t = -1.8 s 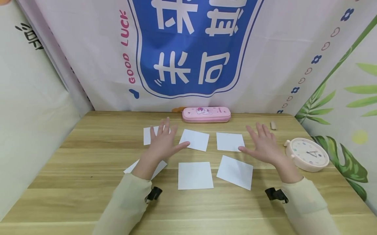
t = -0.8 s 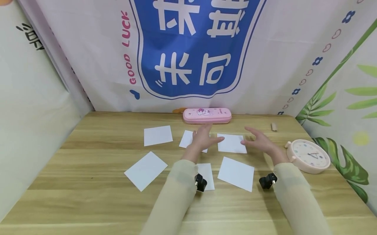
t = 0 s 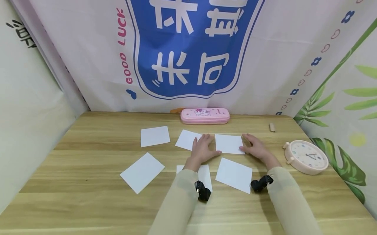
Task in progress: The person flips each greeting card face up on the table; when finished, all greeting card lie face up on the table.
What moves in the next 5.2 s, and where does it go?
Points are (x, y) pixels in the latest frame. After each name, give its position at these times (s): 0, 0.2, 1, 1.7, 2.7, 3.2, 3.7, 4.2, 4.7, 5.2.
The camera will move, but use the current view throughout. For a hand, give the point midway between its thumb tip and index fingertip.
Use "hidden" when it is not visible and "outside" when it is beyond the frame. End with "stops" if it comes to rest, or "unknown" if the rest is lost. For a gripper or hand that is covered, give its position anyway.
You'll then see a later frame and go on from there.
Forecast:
greeting card with pink blossoms: (229, 144) (229, 144) (229, 144) (230, 145) (229, 145) (230, 143) (229, 142) (229, 141) (230, 139) (232, 137)

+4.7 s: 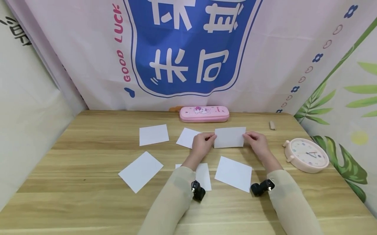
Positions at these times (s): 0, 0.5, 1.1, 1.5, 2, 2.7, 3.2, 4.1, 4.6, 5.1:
left hand: (211, 135) (212, 136) (212, 137) (211, 137) (216, 139) (216, 142) (215, 137) (216, 142) unknown

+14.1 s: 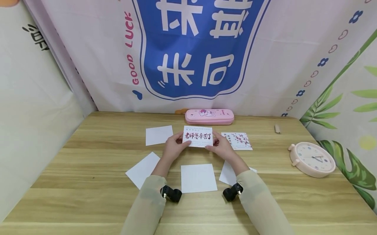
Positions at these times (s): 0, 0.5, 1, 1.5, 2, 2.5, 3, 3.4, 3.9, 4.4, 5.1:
right hand: (204, 138) (202, 136) (205, 137) (206, 139) (206, 142) (207, 142) (207, 141) (208, 137) (198, 124) (175, 121) (162, 138)

